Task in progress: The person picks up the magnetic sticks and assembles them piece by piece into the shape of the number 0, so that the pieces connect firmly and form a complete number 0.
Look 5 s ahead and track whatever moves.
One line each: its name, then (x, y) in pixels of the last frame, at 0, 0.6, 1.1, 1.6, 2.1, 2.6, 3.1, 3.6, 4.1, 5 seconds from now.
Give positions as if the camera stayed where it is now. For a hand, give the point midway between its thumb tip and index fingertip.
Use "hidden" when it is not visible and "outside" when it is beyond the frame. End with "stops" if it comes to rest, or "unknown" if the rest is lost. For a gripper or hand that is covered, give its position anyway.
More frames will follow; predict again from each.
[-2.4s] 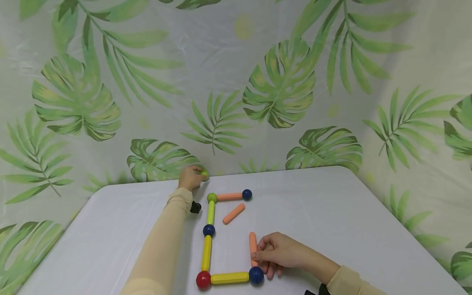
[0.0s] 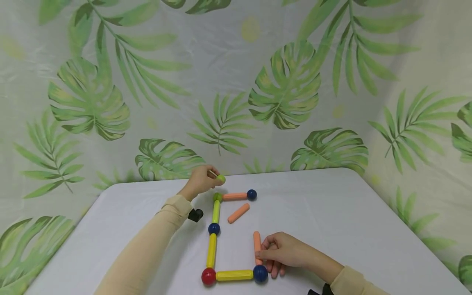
light green magnetic ball: (221, 179) (242, 197) (252, 214) (254, 222) (256, 225) stops
left hand: (225, 179) (245, 197) (255, 214) (256, 222) (259, 224) (258, 223) (243, 203) (230, 191) (229, 192) (230, 195)

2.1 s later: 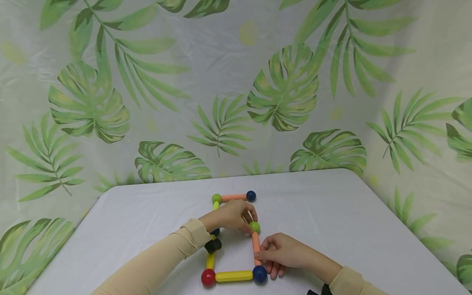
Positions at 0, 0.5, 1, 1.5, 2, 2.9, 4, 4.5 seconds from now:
orange magnetic stick: (237, 215) (237, 215) (237, 215) (237, 215) (237, 215) (235, 215) (245, 200) (251, 206)
left hand: (257, 226) (257, 225) (242, 205) (229, 193) (228, 194) stops

